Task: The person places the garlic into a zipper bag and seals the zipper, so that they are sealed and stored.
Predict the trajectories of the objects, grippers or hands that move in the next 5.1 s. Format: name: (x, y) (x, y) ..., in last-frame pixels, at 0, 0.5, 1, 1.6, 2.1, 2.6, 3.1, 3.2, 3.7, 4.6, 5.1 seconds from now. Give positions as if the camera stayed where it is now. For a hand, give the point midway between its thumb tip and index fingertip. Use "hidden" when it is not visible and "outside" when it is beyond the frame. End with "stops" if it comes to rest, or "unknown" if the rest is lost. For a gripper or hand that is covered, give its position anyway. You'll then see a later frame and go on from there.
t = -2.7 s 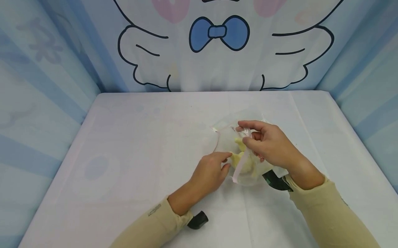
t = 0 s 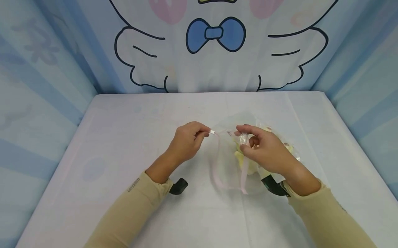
clear zipper bag of garlic: (250, 152) (248, 147) (238, 140) (228, 131) (225, 126) (227, 128) (229, 125) stops
left hand: (210, 132) (203, 128) (189, 125) (181, 128) (183, 138) (188, 140) (192, 141) (192, 141) (194, 142) (192, 142) (188, 142)
right hand: (238, 137) (237, 144) (243, 142) (253, 138) (258, 132) (238, 134) (202, 141) (200, 141) (199, 140) (214, 143) (225, 144)

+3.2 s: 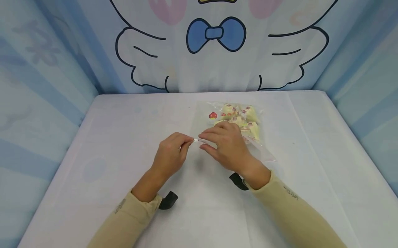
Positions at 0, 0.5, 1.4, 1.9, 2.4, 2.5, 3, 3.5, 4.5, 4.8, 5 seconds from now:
left hand: (193, 141) (195, 142) (193, 142) (189, 141) (188, 142) (187, 141) (187, 141) (194, 143) (191, 141) (186, 140) (185, 140)
right hand: (201, 141) (200, 140) (215, 143) (226, 144) (233, 145) (235, 146) (242, 147) (238, 148) (242, 149) (249, 150) (253, 150)

